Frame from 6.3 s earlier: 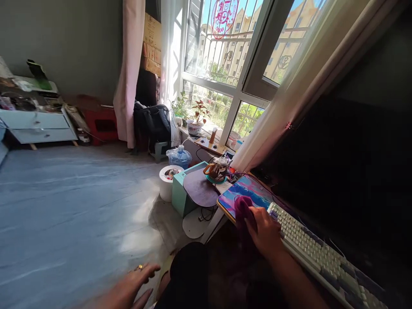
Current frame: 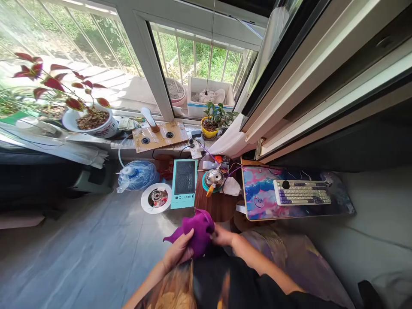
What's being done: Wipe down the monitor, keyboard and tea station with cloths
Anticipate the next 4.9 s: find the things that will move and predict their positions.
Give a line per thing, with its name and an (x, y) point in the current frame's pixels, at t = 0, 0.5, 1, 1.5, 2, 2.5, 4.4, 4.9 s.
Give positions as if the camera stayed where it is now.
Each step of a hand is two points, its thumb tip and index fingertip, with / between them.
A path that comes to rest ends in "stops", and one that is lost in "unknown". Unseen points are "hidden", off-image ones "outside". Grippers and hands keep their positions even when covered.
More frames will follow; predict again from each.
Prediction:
purple cloth: (196, 232) (236, 212) (268, 197) stops
white wipe: (232, 186) (232, 186) (232, 186) (230, 187) (233, 183) (237, 189) hidden (214, 200)
steel kettle with orange handle: (214, 179) (214, 179) (214, 179) (214, 179) (213, 179) (212, 179) (187, 220) (193, 218)
left hand: (194, 229)/(201, 230) (208, 228)/(207, 226) (207, 206)/(205, 201) (215, 191)/(213, 193) unknown

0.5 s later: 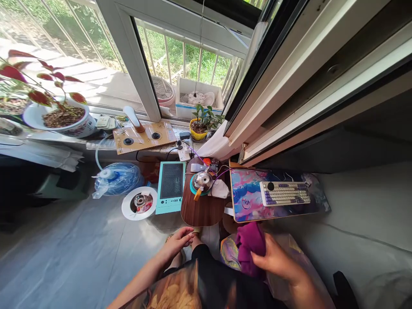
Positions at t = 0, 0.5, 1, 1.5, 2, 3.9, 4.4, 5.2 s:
purple cloth: (224, 216) (255, 199) stops
white wipe: (220, 189) (220, 189) (217, 190) (221, 186) (225, 192) hidden (201, 205) (218, 219)
steel kettle with orange handle: (202, 182) (202, 182) (202, 183) (201, 182) (200, 182) (171, 227) (178, 224) (195, 191)
left hand: (194, 234)/(193, 232) (193, 211)/(192, 206) (202, 195)/(201, 197) unknown

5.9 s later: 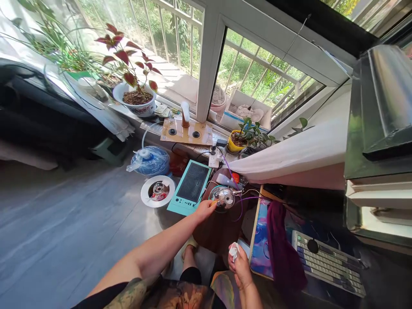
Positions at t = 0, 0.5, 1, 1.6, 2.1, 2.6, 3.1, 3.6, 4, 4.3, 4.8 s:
white wipe: (234, 252) (214, 248) (179, 254) (83, 236) (155, 161) (181, 134) (186, 135) (180, 131) (176, 128) (170, 124) (162, 135)
left hand: (217, 203)/(211, 210) (213, 208)/(211, 203) (183, 254)/(182, 243) (82, 216)/(94, 218) (102, 175)/(107, 176) (154, 145)/(154, 146) (165, 139)/(164, 142) (165, 140)/(165, 142) (164, 141)/(165, 143) (164, 141)/(166, 143) (161, 142)/(164, 139)
right hand: (232, 245)/(231, 251) (222, 240)/(216, 242) (178, 249)/(175, 241) (95, 234)/(109, 234) unknown

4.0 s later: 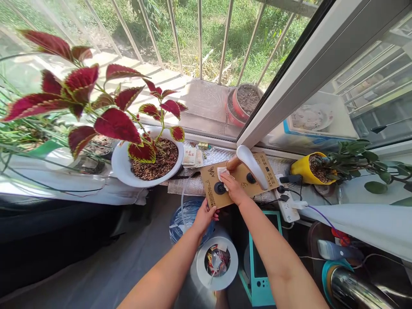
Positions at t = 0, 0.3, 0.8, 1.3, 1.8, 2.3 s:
white wipe: (223, 173) (211, 169) (210, 194) (231, 185) (226, 196) (238, 188)
left hand: (220, 205)/(212, 197) (219, 206)/(213, 197) (220, 214)/(216, 200) (218, 207)/(216, 201) (220, 204)/(202, 189) (214, 199)/(200, 182)
right hand: (228, 183)/(219, 176) (211, 174)/(204, 168) (213, 211)/(203, 202) (235, 199)/(230, 187) (224, 207)/(217, 195) (241, 203)/(235, 192)

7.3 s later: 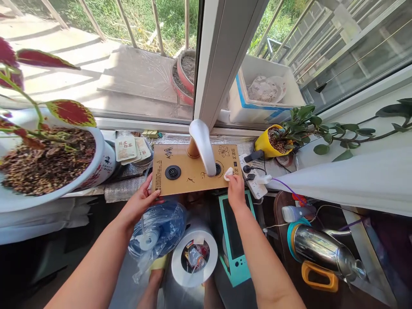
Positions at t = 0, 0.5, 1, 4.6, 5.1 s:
white wipe: (229, 174) (228, 142) hidden (216, 216) (216, 214)
steel kettle with orange handle: (324, 252) (324, 252) (324, 252) (162, 198) (138, 201)
tan tea station with white spout: (196, 168) (195, 168) (194, 167) (185, 171) (185, 171)
left hand: (163, 190)/(153, 173) (163, 191)/(151, 174) (163, 191)/(152, 176) outside outside
right hand: (227, 181)/(220, 177) (230, 147)/(225, 143) unknown

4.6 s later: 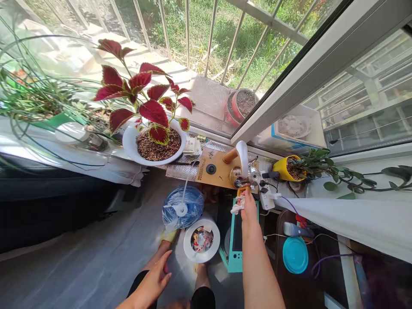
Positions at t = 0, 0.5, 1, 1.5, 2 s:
white wipe: (238, 205) (238, 204) (250, 209) (242, 167) (237, 158)
steel kettle with orange handle: (240, 177) (241, 174) (252, 183) stops
right hand: (246, 186)/(244, 195) (246, 183)/(244, 193) (255, 198)/(257, 196) (246, 170)/(243, 165) (241, 161)/(235, 154)

